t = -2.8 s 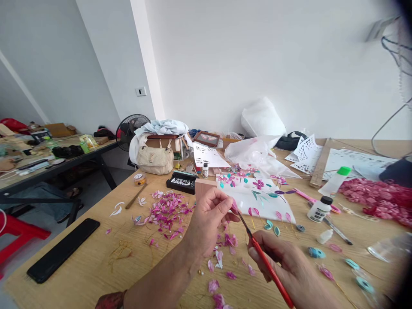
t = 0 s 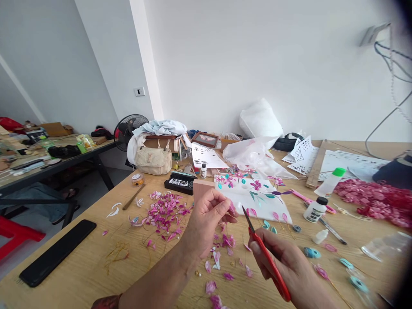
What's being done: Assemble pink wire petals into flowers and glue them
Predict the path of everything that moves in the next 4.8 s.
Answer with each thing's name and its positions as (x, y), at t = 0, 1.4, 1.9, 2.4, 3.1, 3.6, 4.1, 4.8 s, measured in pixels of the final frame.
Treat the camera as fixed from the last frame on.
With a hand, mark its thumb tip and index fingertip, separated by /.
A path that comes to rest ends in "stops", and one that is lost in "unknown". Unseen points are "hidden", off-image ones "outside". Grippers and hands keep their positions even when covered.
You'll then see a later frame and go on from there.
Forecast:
red-handled scissors: (261, 246) outside hidden hidden outside stops
pink wire petal flower: (231, 208) (242, 221) (243, 222) (254, 226) (254, 224) (254, 217) (249, 221) (249, 220)
left hand: (231, 200)/(229, 208) (244, 217)/(240, 222) (244, 218)/(241, 223) (259, 221)/(253, 226) (258, 221)/(249, 231) (248, 201)/(251, 221) (250, 217)/(247, 227) (250, 210)/(244, 222)
right hand: (245, 239)/(255, 258) outside unknown

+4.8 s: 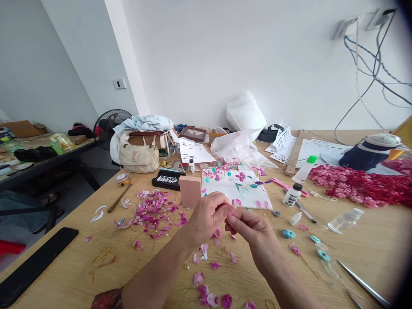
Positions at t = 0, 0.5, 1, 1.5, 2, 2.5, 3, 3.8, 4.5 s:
pink wire petal flower: (230, 213) (230, 215) (228, 213) (238, 207) (241, 209) (246, 209) (245, 213) (239, 215) (239, 209)
left hand: (230, 203)/(226, 215) (232, 209)/(223, 221) (230, 204)/(221, 217) (234, 205)/(236, 219) (247, 220)/(245, 224) (242, 213)/(246, 218) (245, 221)/(248, 228) (243, 213)/(235, 219) (243, 217)/(238, 215)
right hand: (227, 215)/(229, 229) (225, 218)/(231, 236) (230, 213)/(227, 226) (241, 207)/(245, 219) (243, 207)/(244, 215) (248, 205)/(250, 215) (245, 210)/(249, 222) (236, 220)/(237, 229) (250, 214)/(247, 215)

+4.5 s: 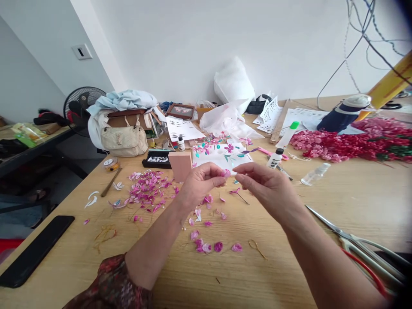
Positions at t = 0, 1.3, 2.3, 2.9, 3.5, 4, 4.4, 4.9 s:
pink wire petal flower: (227, 173) (228, 176) (229, 176) (229, 175) (232, 176) (233, 180) (236, 178) (238, 181)
left hand: (229, 179)/(225, 178) (232, 179)/(236, 181) (236, 179)/(242, 178) (233, 179)/(239, 179) (238, 179)/(232, 181) (238, 183)/(238, 185) (236, 180)/(242, 183) (235, 187)/(239, 191)
right hand: (236, 176)/(234, 178) (229, 173)/(235, 178) (231, 172)/(237, 180) (231, 174)/(232, 177) (235, 173)/(237, 177) (231, 177)/(238, 184) (237, 174)/(241, 179) (237, 177)/(244, 183)

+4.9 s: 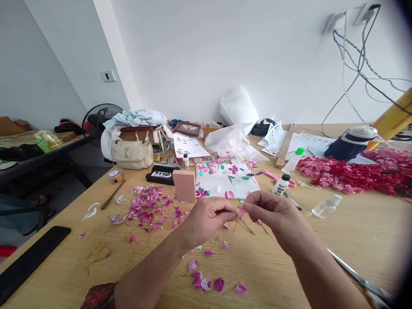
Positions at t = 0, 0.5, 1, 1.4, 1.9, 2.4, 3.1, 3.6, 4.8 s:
pink wire petal flower: (242, 209) (248, 205) (242, 207) (241, 206) (246, 205) (250, 201) (241, 207) stops
left hand: (239, 215)/(243, 219) (235, 207)/(243, 207) (240, 211)/(245, 213) (241, 216)/(237, 218) (240, 216)/(234, 224) (234, 220)/(231, 227) (240, 213)/(235, 219) (245, 214)/(245, 213) (246, 214)/(244, 214)
right hand: (241, 204)/(248, 211) (247, 200)/(253, 206) (243, 203)/(249, 210) (240, 203)/(245, 210) (245, 200)/(250, 207) (251, 197)/(255, 204) (239, 203)/(245, 208) (239, 204)/(244, 210) (240, 203)/(246, 214)

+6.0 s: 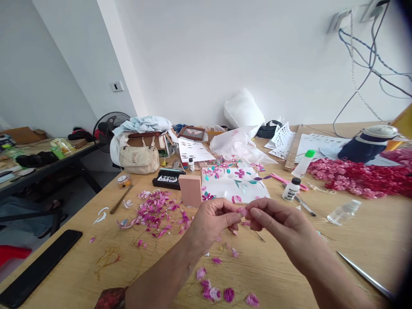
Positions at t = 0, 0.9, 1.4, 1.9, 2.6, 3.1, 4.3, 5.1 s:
left hand: (247, 213)/(241, 217) (250, 217)/(244, 221) (250, 220)/(246, 224) (249, 220)/(248, 222) (249, 219)/(249, 220) (249, 216)/(244, 220) (248, 215)/(247, 218) (249, 217)/(249, 221)
right hand: (248, 208)/(246, 216) (244, 212)/(250, 224) (243, 213)/(248, 221) (245, 212)/(250, 220) (243, 211)/(250, 221) (252, 205)/(249, 211) (250, 205)/(247, 214) (243, 210)/(250, 220)

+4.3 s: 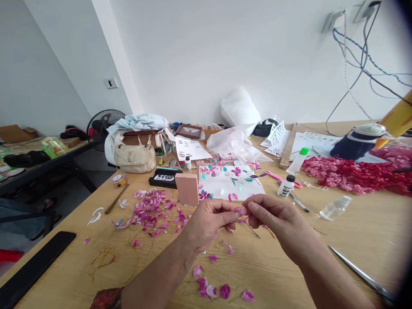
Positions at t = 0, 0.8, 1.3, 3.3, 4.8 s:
pink wire petal flower: (241, 210) (240, 210) (238, 206) (236, 205) (229, 197)
small white glue bottle: (292, 206) (292, 206) (292, 206) (296, 195) (255, 210)
left hand: (244, 212)/(243, 215) (244, 214)/(245, 218) (239, 208)/(238, 212) (240, 208)/(235, 211) (234, 201)/(232, 199)
right hand: (246, 202)/(243, 212) (239, 207)/(246, 218) (240, 208)/(243, 216) (287, 199)/(292, 203) (254, 215)/(248, 204)

